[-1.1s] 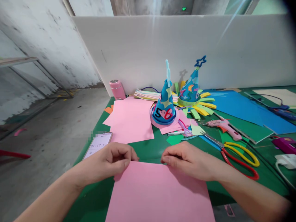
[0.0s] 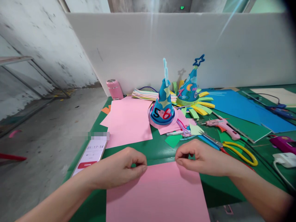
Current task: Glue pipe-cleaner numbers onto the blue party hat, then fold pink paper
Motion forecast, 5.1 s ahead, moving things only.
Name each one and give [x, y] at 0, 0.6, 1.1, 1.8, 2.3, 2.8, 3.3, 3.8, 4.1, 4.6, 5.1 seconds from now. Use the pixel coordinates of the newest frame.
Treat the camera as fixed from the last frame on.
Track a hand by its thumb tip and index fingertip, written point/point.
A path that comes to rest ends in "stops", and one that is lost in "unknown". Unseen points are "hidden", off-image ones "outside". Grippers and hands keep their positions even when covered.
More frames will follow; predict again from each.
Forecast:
pink paper sheet: [156, 194] [147, 187] [158, 187] [161, 187] [162, 193] [162, 195] [161, 196] [160, 198] [159, 194] stops
left hand: [144, 167]/[136, 177] [138, 167]/[131, 178] [144, 165]/[135, 174] [151, 165]/[146, 167] [150, 168]/[148, 173] [139, 176]/[142, 177] [132, 183]/[142, 176] [120, 179]/[132, 170] [172, 202]/[172, 175] unknown
right hand: [182, 162]/[184, 170] [195, 154]/[198, 162] [172, 163]/[173, 170] [171, 162]/[169, 161] [172, 166]/[171, 167] [179, 171]/[172, 170] [185, 178]/[173, 173] [187, 185]/[177, 175] [186, 184]/[177, 175] [189, 183]/[181, 173] [180, 204]/[171, 179]

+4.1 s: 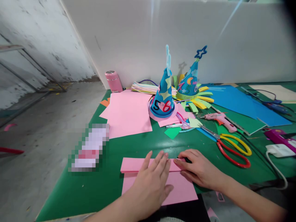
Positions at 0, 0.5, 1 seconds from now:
right hand: [184, 171]/[176, 164] [187, 170]/[180, 162] [178, 189]/[170, 166]

